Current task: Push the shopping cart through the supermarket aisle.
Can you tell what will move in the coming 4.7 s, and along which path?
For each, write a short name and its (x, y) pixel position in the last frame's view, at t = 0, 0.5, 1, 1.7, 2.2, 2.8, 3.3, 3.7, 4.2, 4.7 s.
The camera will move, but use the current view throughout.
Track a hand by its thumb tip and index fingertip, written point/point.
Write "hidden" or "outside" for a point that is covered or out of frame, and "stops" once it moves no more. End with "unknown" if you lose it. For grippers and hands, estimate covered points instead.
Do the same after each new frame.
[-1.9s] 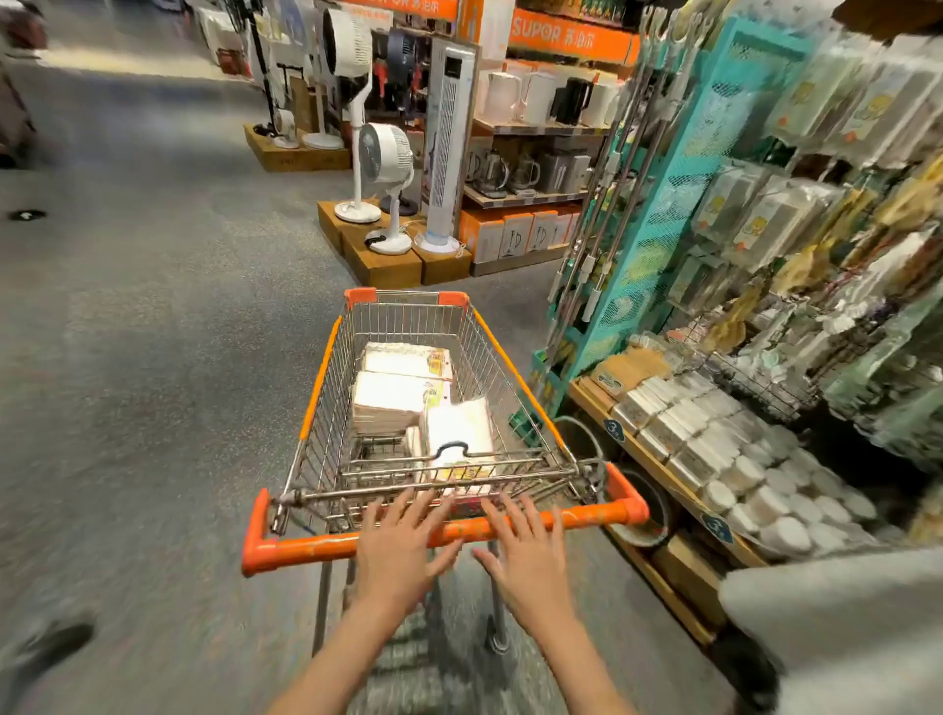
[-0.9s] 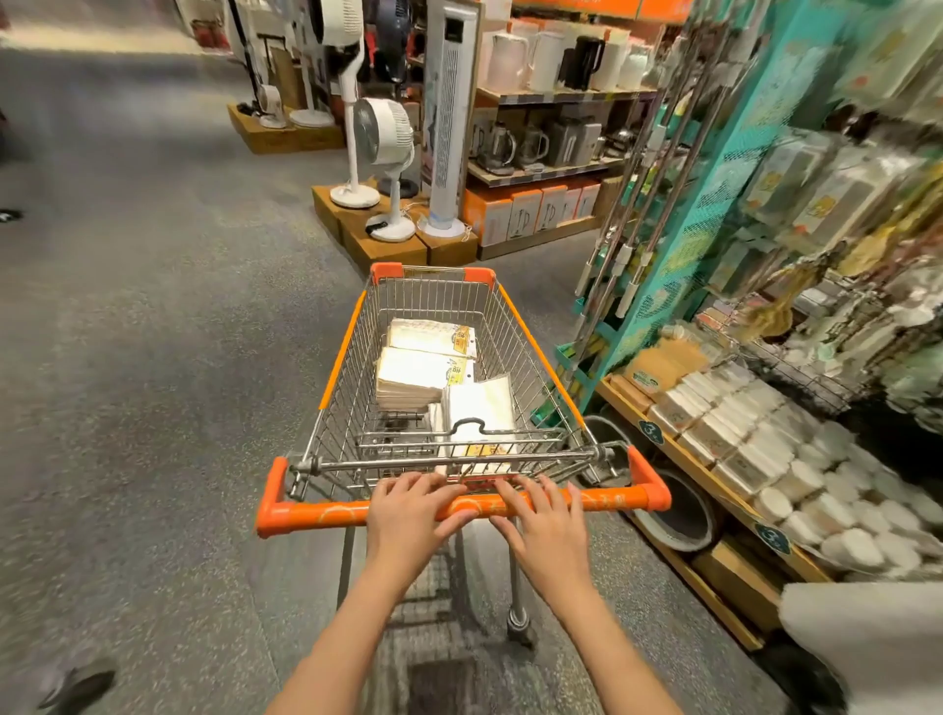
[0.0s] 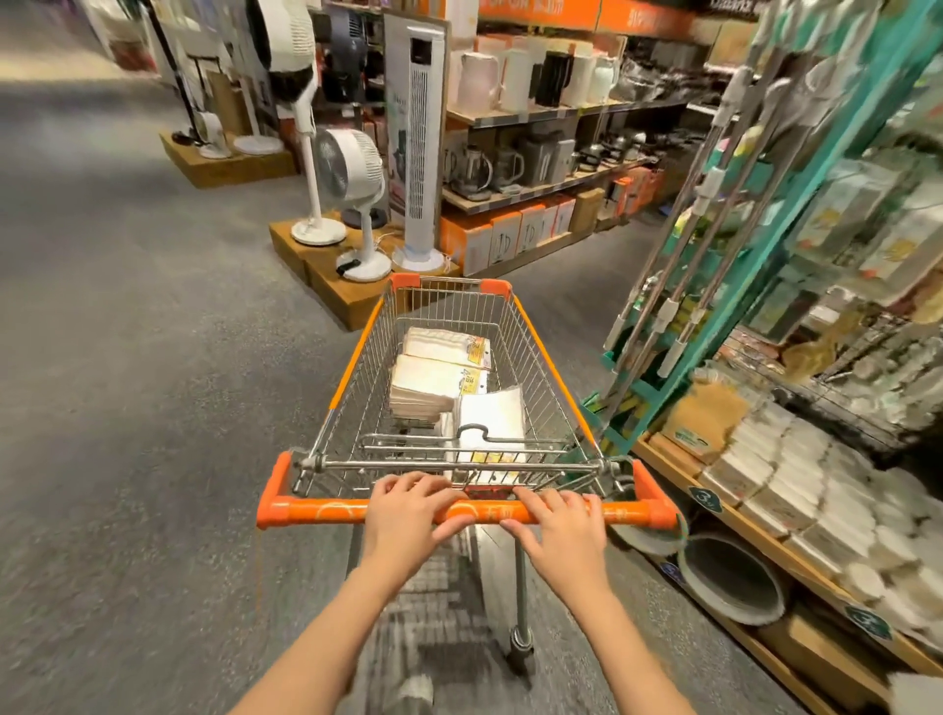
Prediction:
orange-trimmed wire shopping cart: (460, 401) (461, 351) (475, 314) (500, 273) (523, 254) (542, 232) (556, 220) (566, 209) (576, 200) (585, 194)
left hand: (475, 514)/(463, 497) (448, 383)/(446, 375) (448, 313)/(448, 310) (456, 242)/(460, 246) (479, 216)/(480, 222) (505, 189)/(506, 193) (521, 175)/(521, 180) (531, 164)/(531, 171) (543, 155)/(544, 162) (558, 143)/(561, 152)
right hand: (505, 517)/(520, 497) (473, 390)/(489, 387) (467, 324)/(484, 318) (469, 253)/(484, 256) (490, 232)/(501, 232) (513, 197)/(524, 200) (528, 181)/(537, 185) (538, 170)/(547, 175) (549, 160)/(558, 166) (563, 151)/(572, 157)

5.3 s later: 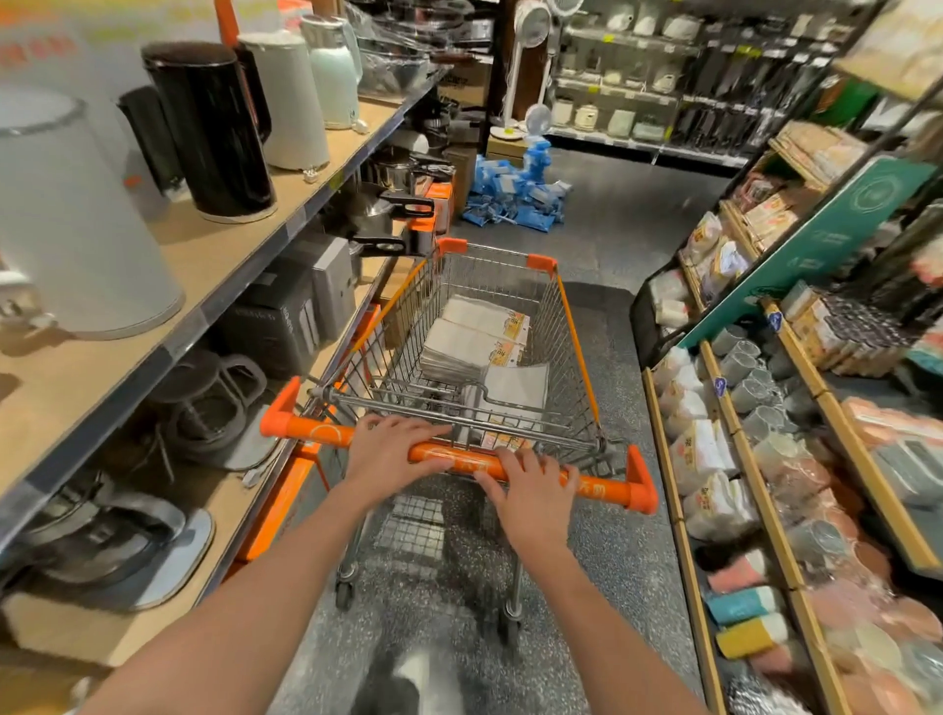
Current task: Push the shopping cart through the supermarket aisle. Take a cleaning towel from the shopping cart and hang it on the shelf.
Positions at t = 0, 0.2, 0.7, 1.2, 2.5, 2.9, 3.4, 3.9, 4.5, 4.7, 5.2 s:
orange-trimmed wire shopping cart: (474, 372) (475, 358) (480, 329) (479, 323) (505, 277) stops
left hand: (458, 455)/(454, 417) (458, 422)/(451, 383) (473, 339)/(453, 316) (546, 336)/(544, 313) (607, 283)/(579, 258) (557, 248)/(530, 229) (547, 267)/(524, 252) (534, 307)/(511, 295) (527, 333)/(516, 312) (526, 332)/(517, 314) (526, 326)/(525, 315)
right hand: (479, 467)/(498, 447) (480, 438)/(497, 420) (492, 380)/(507, 377) (564, 361)/(565, 369) (639, 273)/(630, 251) (582, 244)/(572, 227) (558, 251)/(548, 238) (542, 253)/(527, 241) stops

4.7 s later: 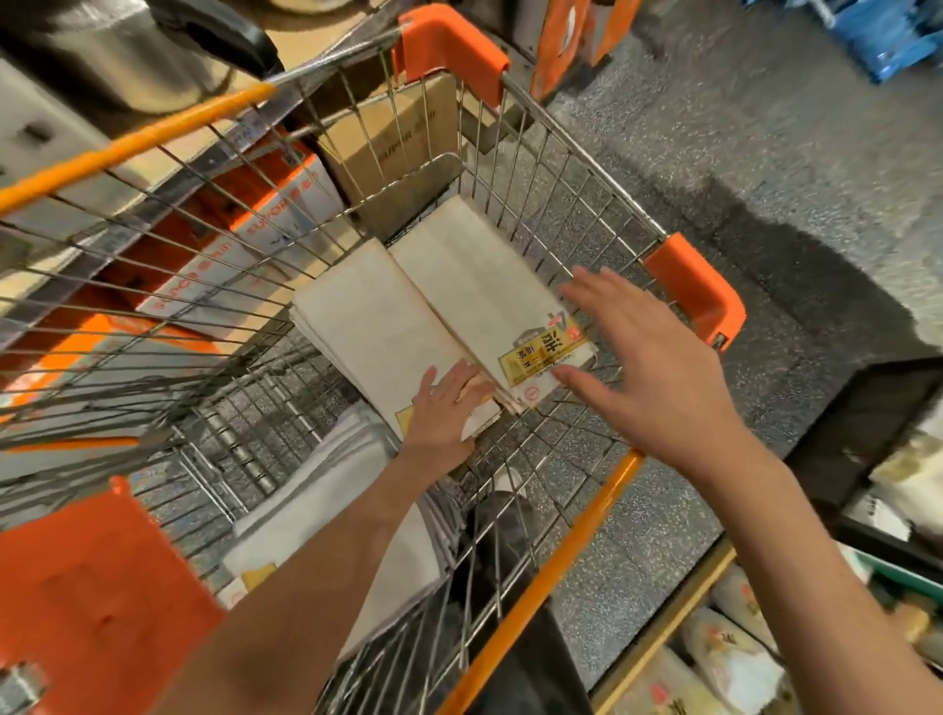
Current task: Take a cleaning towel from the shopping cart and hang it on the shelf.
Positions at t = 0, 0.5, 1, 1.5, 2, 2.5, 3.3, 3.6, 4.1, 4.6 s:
white cleaning towel pack with yellow label: (383, 332) (383, 332) (383, 332) (354, 343) (343, 380) (392, 353) (465, 315) (520, 226) (666, 449) hidden
left hand: (469, 441)/(488, 384) (463, 443)/(506, 393) (458, 444)/(501, 386) (436, 440)/(478, 398) (453, 420)/(481, 366) (460, 304)/(468, 247) (450, 149)/(377, 87) outside unknown
right hand: (549, 364)/(558, 280) (549, 359)/(558, 282) (551, 360)/(557, 287) (551, 362)/(554, 296) (556, 359)/(553, 302) (542, 366)/(559, 285) (491, 248)/(587, 54) outside unknown

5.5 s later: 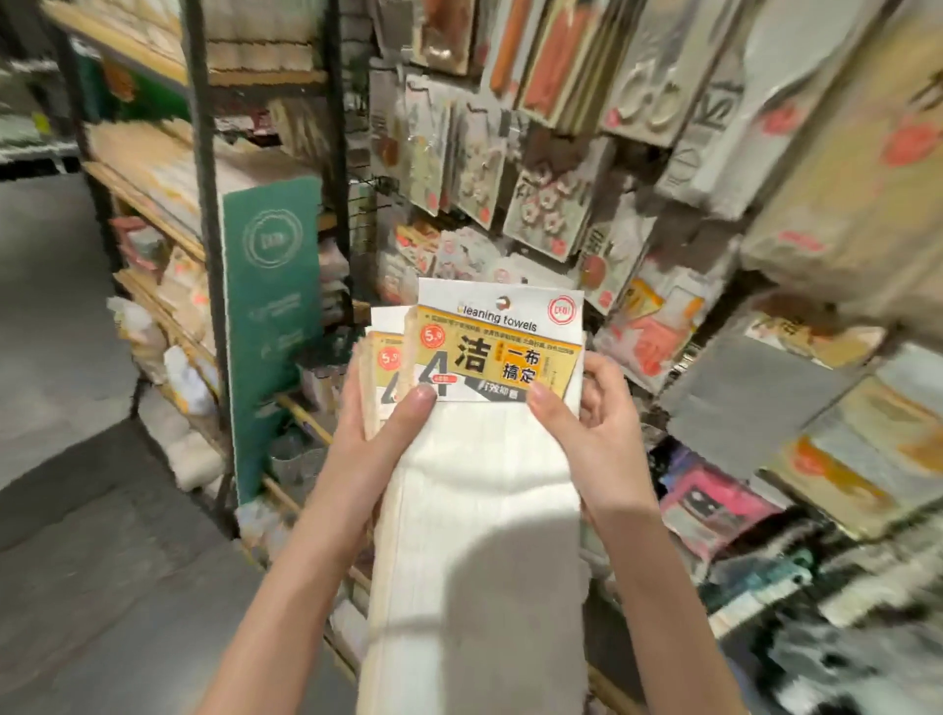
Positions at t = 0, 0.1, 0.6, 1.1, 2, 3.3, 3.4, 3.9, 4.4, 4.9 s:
white cleaning towel pack with yellow label: (483, 494) (613, 485) outside hidden outside outside outside outside stops
white cleaning towel pack with yellow label: (386, 369) (529, 357) outside hidden outside outside outside outside outside outside
left hand: (430, 394)/(393, 332) (501, 393)/(462, 333) (728, 468)/(686, 398) outside/(861, 541) (792, 553)/(757, 486) (835, 566)/(785, 499) (839, 565)/(789, 498) (872, 585)/(829, 518) (893, 595)/(843, 519) (891, 592)/(877, 538)
right hand: (526, 388)/(549, 359) (591, 396)/(615, 369) (831, 490)/(848, 473) outside outside outside outside outside/(942, 565) (936, 599)/outside outside

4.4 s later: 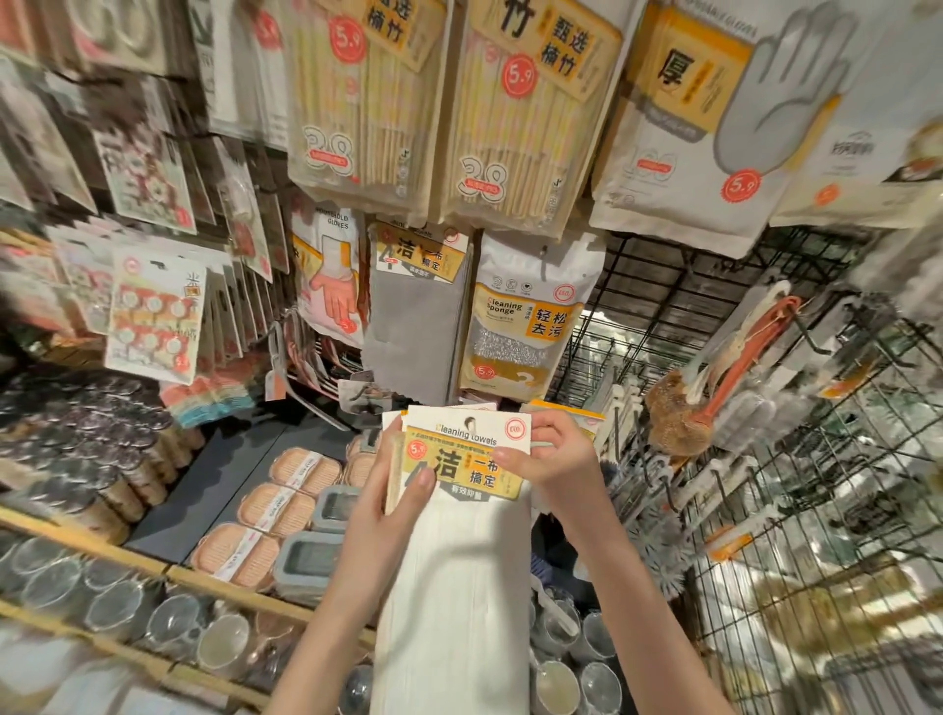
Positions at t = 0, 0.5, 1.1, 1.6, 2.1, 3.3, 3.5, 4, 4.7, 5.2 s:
white cleaning towel pack with yellow label: (457, 560) (469, 561) (500, 542) (541, 542) (556, 510) (583, 412) stops
white cleaning towel pack with yellow label: hidden (398, 446) (413, 504) (434, 516) (444, 518) (470, 543) (466, 551) (461, 555) (484, 549) (545, 517)
white cleaning towel pack with yellow label: hidden hidden hidden hidden hidden hidden hidden (399, 444) (419, 461) (430, 514)
left hand: (434, 471)/(408, 415) (425, 469)/(411, 424) (408, 458)/(395, 416) (403, 448)/(391, 405) (397, 447)/(384, 404) (435, 471)/(406, 413) (441, 476)/(414, 418) (440, 474)/(408, 419) (419, 462)/(406, 412) (395, 456)/(376, 405)
right hand: (492, 455)/(517, 425) (506, 442)/(533, 421) (539, 434)/(560, 416) (579, 460)/(601, 442) (583, 447)/(603, 439) (543, 429)/(544, 410) (517, 429)/(510, 412) (498, 450)/(521, 415) (535, 453)/(551, 422) (583, 453)/(601, 432)

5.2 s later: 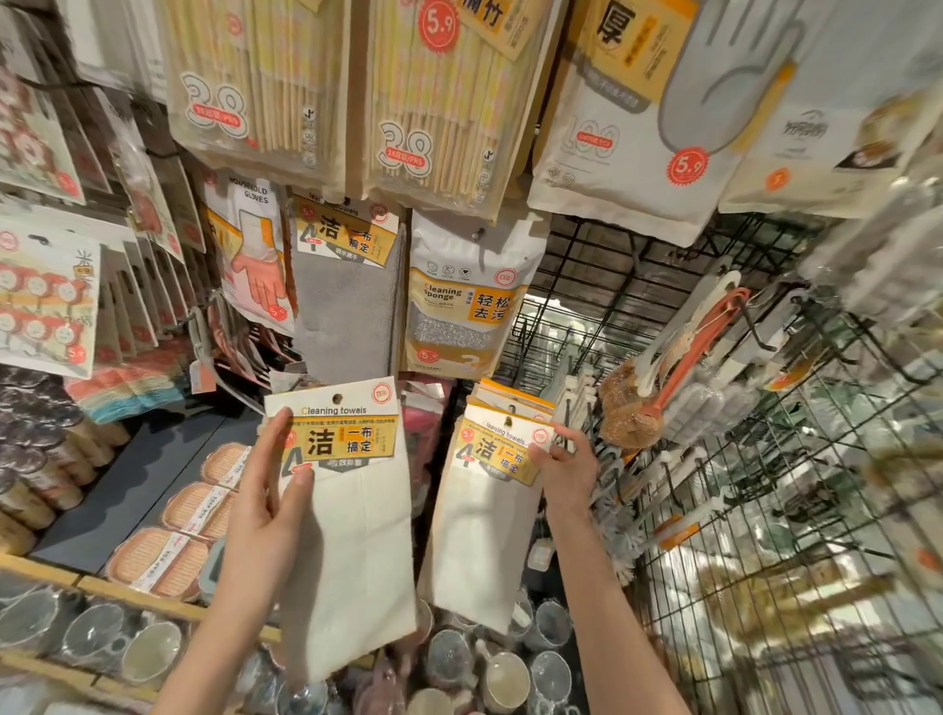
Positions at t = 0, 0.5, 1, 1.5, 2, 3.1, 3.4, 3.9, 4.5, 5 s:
white cleaning towel pack with yellow label: (486, 519) (488, 517) (489, 505) (492, 479) (510, 407) (510, 407) (510, 407) (510, 407) hidden hidden
white cleaning towel pack with yellow label: (346, 528) (354, 523) (371, 524) (377, 525) (377, 536) (447, 539) (464, 537) (479, 511) (490, 485) (494, 473)
left hand: (309, 463)/(285, 408) (318, 465)/(296, 411) (335, 466)/(314, 411) (345, 461)/(328, 406) (350, 465)/(336, 408) (387, 464)/(376, 428) (379, 462)/(378, 444) (362, 475)/(359, 456) (363, 476)/(362, 457) (368, 475)/(368, 459)
right hand: (527, 452)/(546, 429) (529, 455)/(548, 437) (531, 449)/(548, 434) (536, 429)/(550, 415) (499, 436)/(514, 414) (498, 465)/(521, 431) (522, 470)/(540, 443) (527, 456)/(541, 435) (535, 438)/(543, 424) (541, 435)/(547, 416)

